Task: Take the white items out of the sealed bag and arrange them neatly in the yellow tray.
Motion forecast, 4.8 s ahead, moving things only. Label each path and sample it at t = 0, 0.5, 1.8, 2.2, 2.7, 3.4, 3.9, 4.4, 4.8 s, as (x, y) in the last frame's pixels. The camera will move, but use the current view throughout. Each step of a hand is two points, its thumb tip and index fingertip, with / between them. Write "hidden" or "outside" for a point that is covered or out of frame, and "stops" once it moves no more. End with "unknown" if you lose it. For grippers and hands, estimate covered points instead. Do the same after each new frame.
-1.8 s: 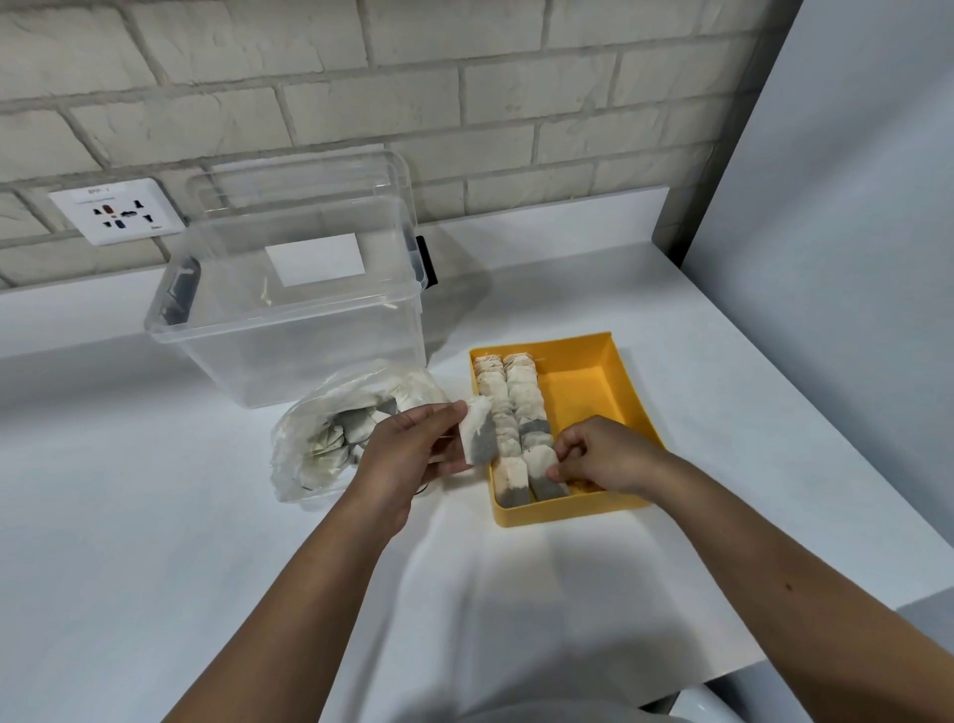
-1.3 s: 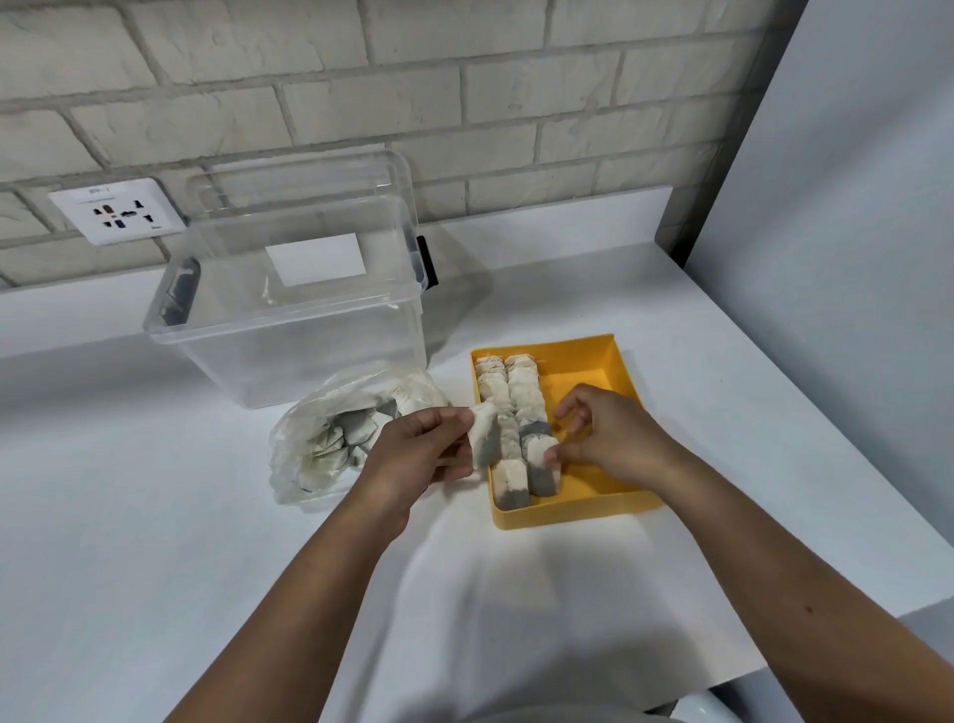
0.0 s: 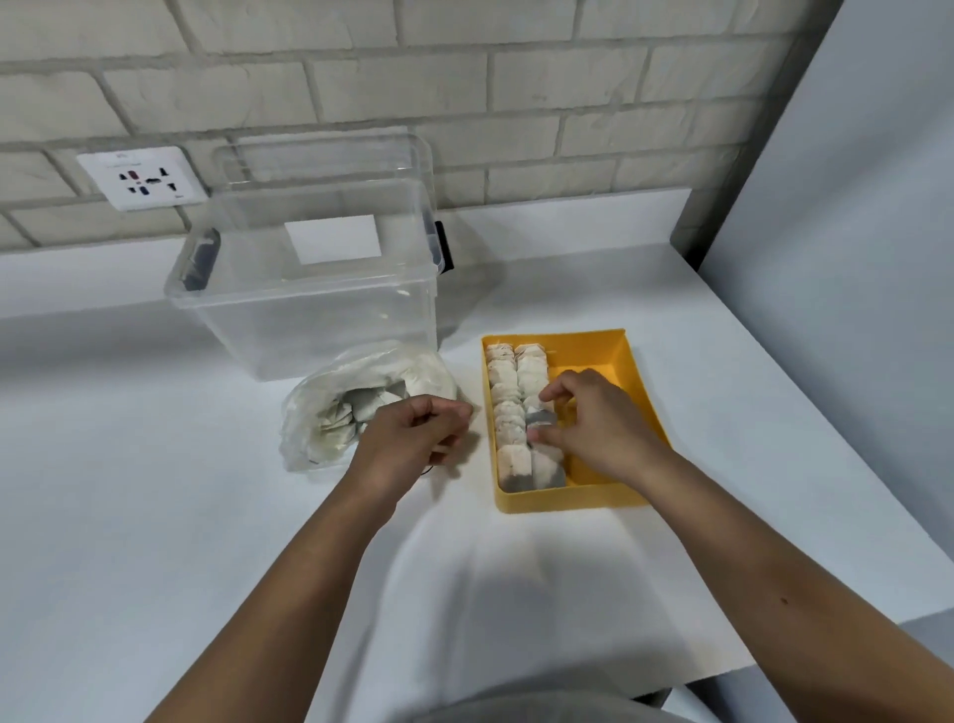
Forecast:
white tea bag: hidden hidden (374, 415) (365, 403) (349, 400) (323, 423) (330, 396) hidden hidden
white tea bag: hidden hidden hidden hidden hidden (378, 414) (361, 381) (308, 397) (303, 410)
left hand: (462, 413)/(468, 416) (325, 411)/(338, 396) (335, 438)/(340, 420) (334, 404)/(364, 424) (346, 401)/(353, 405) (300, 422)/(312, 419) (325, 394)/(348, 396) (292, 387)/(307, 395) (280, 407)/(299, 411)
right hand: (524, 433)/(538, 396) (403, 406)/(387, 393) (392, 404)/(390, 394) (387, 411)/(397, 392) (360, 403)/(373, 391) (388, 405)/(401, 398) (369, 393)/(375, 400) (369, 399)/(374, 408) (363, 451)/(381, 452)

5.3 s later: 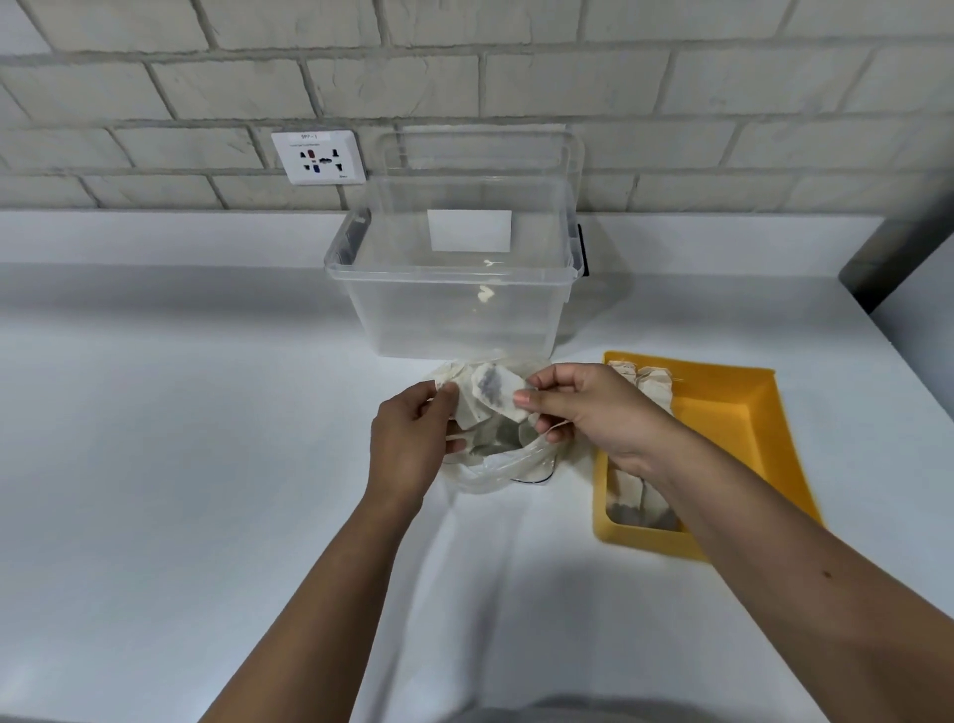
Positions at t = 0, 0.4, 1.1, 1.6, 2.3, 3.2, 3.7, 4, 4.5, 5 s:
white tea bag: (464, 400) hidden hidden hidden hidden hidden hidden hidden hidden (635, 425)
white tea bag: (502, 392) (507, 384) (502, 402) (441, 392) (422, 392) (579, 416) (626, 431) (622, 436) (662, 449) (716, 399)
white tea bag: hidden hidden hidden hidden (488, 409) (672, 439) (667, 507) stops
left hand: (447, 388)/(466, 397) (482, 380)/(491, 396) (470, 382)/(499, 394) (433, 380)/(440, 391) (412, 379)/(421, 391) (561, 391)/(561, 427) (606, 405)/(605, 432) (602, 415)/(608, 433) (650, 427)/(648, 442) (630, 404)/(632, 417)
right hand: (512, 400)/(518, 394) (516, 396)/(524, 394) (503, 380)/(507, 376) (485, 384)/(485, 391) (496, 418)/(499, 399) (668, 434)/(676, 426) (668, 504)/(680, 495) (659, 510)/(677, 498) (667, 438)/(679, 429) (716, 393)/(725, 393)

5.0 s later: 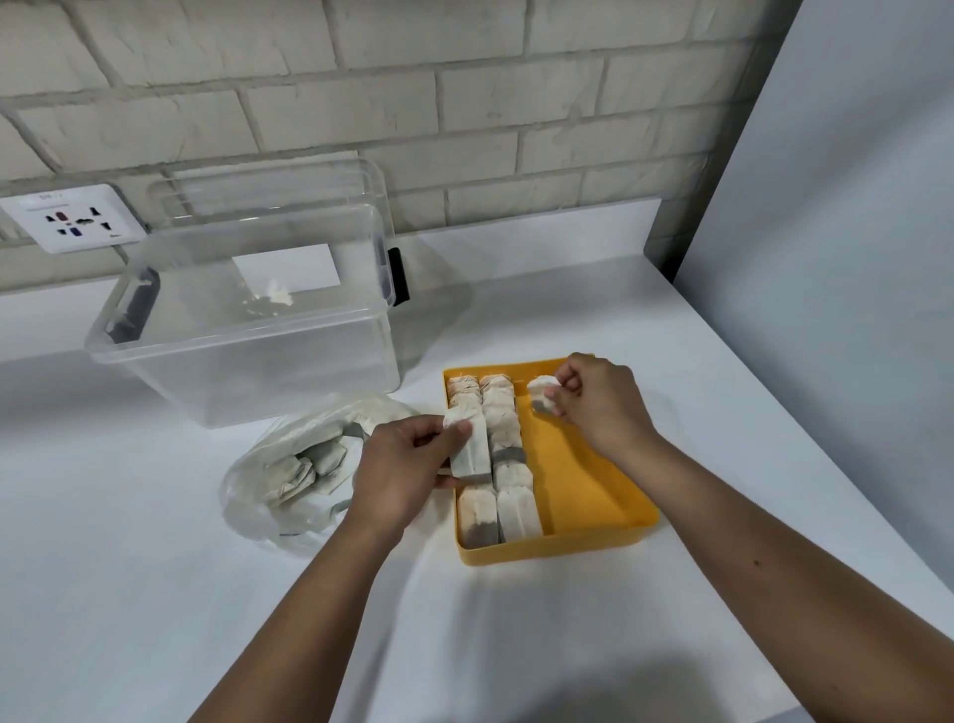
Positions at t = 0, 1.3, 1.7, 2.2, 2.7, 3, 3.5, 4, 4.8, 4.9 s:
white tea bag: hidden hidden hidden (476, 422) (470, 431) (470, 434) (490, 420) (531, 403) (521, 403) (521, 403)
white tea bag: (468, 444) (465, 441) (476, 438) (512, 431) (532, 403) (529, 395) (522, 381) hidden hidden hidden
white tea bag: (544, 395) (531, 385) (528, 378) (528, 378) (528, 378) hidden hidden hidden hidden hidden
left hand: (463, 423)/(469, 434) (462, 419)/(468, 432) (476, 421)/(471, 427) (468, 406)/(473, 409) (459, 416)/(464, 415) (461, 419)/(465, 417) (484, 410)/(487, 407) (461, 418)/(469, 412) (319, 445)/(326, 435) (335, 473)/(341, 462)
right hand: (546, 388)/(555, 387) (538, 387)/(540, 395) (494, 426)/(500, 417) (526, 422)/(532, 427) (541, 390)/(547, 395) (537, 381)/(545, 385) (494, 443)/(503, 426) (537, 400)/(548, 411) (406, 443)/(399, 423) (376, 457)/(368, 444)

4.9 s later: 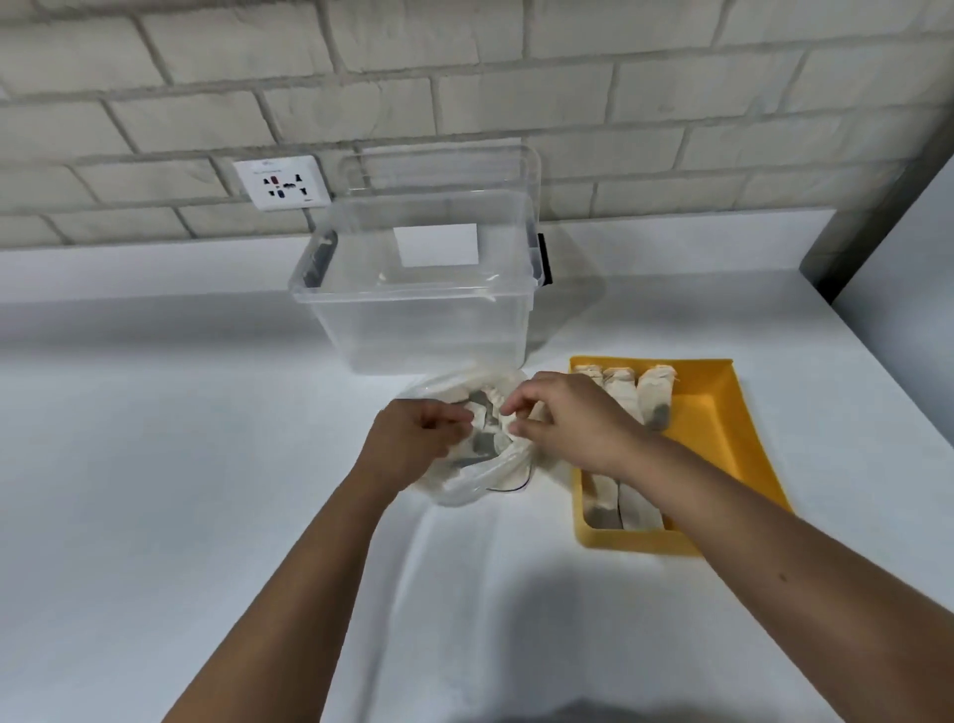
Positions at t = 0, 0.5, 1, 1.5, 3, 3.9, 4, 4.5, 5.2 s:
white tea bag: hidden hidden hidden hidden (487, 404) (433, 430) (432, 431) (428, 431) hidden
left hand: (466, 431)/(471, 422) (498, 438)/(493, 441) (448, 418)/(446, 418) (457, 413)/(452, 400) (441, 407)/(450, 418) (422, 410)/(425, 421) (418, 414)/(422, 424) (408, 411)/(415, 419) (446, 403)/(470, 414)
right hand: (509, 423)/(502, 410) (509, 425)/(501, 418) (495, 430)/(483, 384) (465, 413)/(473, 420) (495, 395)/(496, 407) (496, 423)/(487, 426) (490, 434)/(503, 439) (494, 417)/(487, 403) (473, 407)/(477, 420)

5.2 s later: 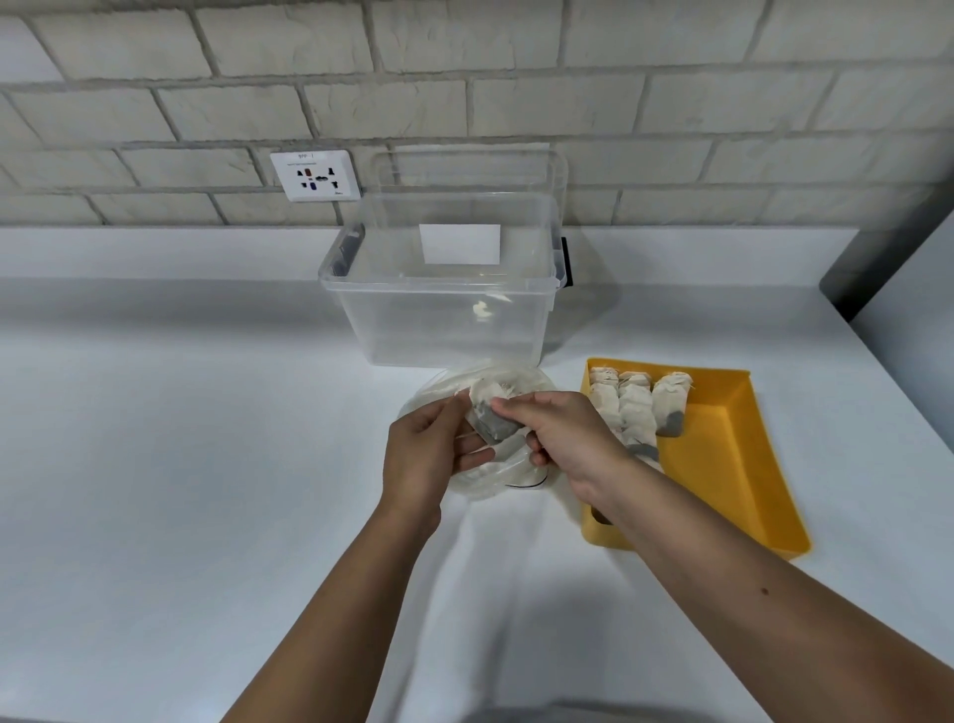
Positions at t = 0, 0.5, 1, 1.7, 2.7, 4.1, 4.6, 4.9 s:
white tea bag: (493, 411) (445, 411) (437, 423) (483, 421) (584, 419) (614, 422) (697, 426) (674, 429)
white tea bag: hidden hidden hidden (523, 434) (703, 394) hidden (672, 398) (672, 398)
left hand: (467, 394)/(488, 407) (434, 390)/(443, 394) (415, 399)/(426, 408) (470, 403)/(479, 422) (569, 395)/(580, 411) (605, 401)/(608, 411) (591, 399)/(598, 407) (594, 403)/(599, 410)
right hand: (492, 400)/(495, 414) (504, 406)/(496, 405) (468, 411)/(468, 406) (527, 402)/(520, 409) (714, 381)/(712, 382) (624, 414)/(637, 411) (710, 421)/(724, 424) (685, 421)/(691, 420)

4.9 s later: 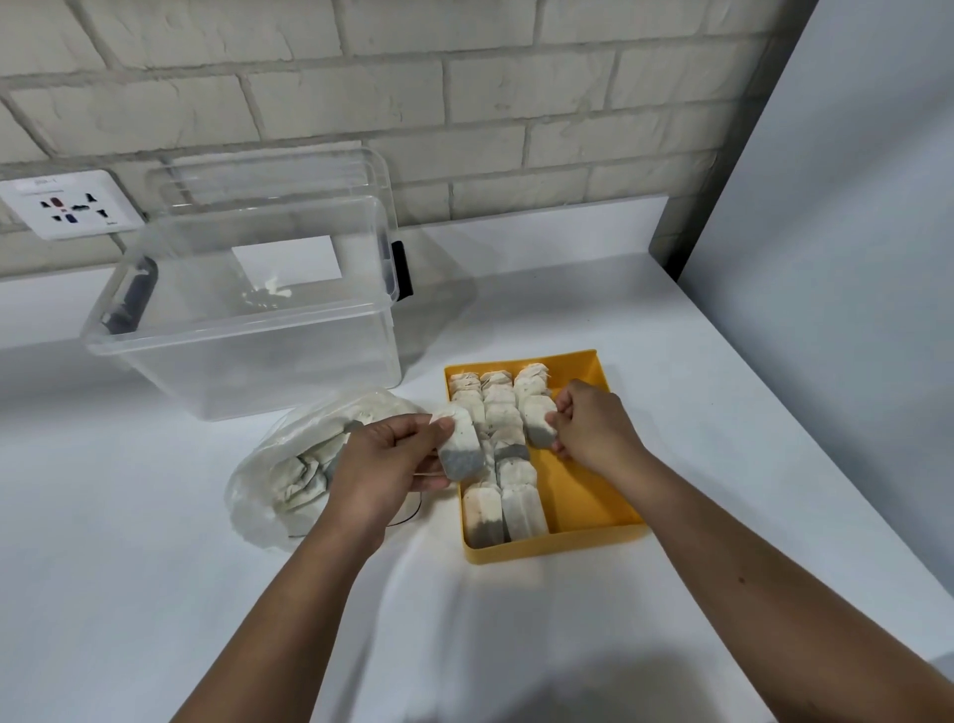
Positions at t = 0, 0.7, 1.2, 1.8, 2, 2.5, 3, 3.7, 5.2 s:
clear plastic bag: (309, 470) (309, 470) (309, 470) (309, 470) (309, 470) (309, 470) (309, 470) (309, 470) (313, 489)
white tea bag: hidden hidden (469, 440) (457, 437) (457, 439) (487, 435) (547, 441) hidden (528, 440)
white tea bag: (459, 443) (475, 444) (520, 412) (538, 420) (535, 420) hidden hidden hidden hidden
left hand: (447, 422)/(455, 427) (461, 420)/(475, 424) (459, 416)/(468, 420) (440, 423)/(455, 428) (440, 425)/(455, 429) (481, 420)/(487, 427) (435, 424)/(447, 416) (294, 401)/(302, 389) (261, 479)/(239, 436)
right hand: (548, 410)/(553, 409) (500, 417)/(495, 410) (542, 399)/(540, 403) (553, 403)/(553, 409) (547, 405)/(548, 407) (490, 444)/(505, 434) (553, 437)/(566, 446) (486, 401)/(503, 386) (378, 477)/(334, 471)

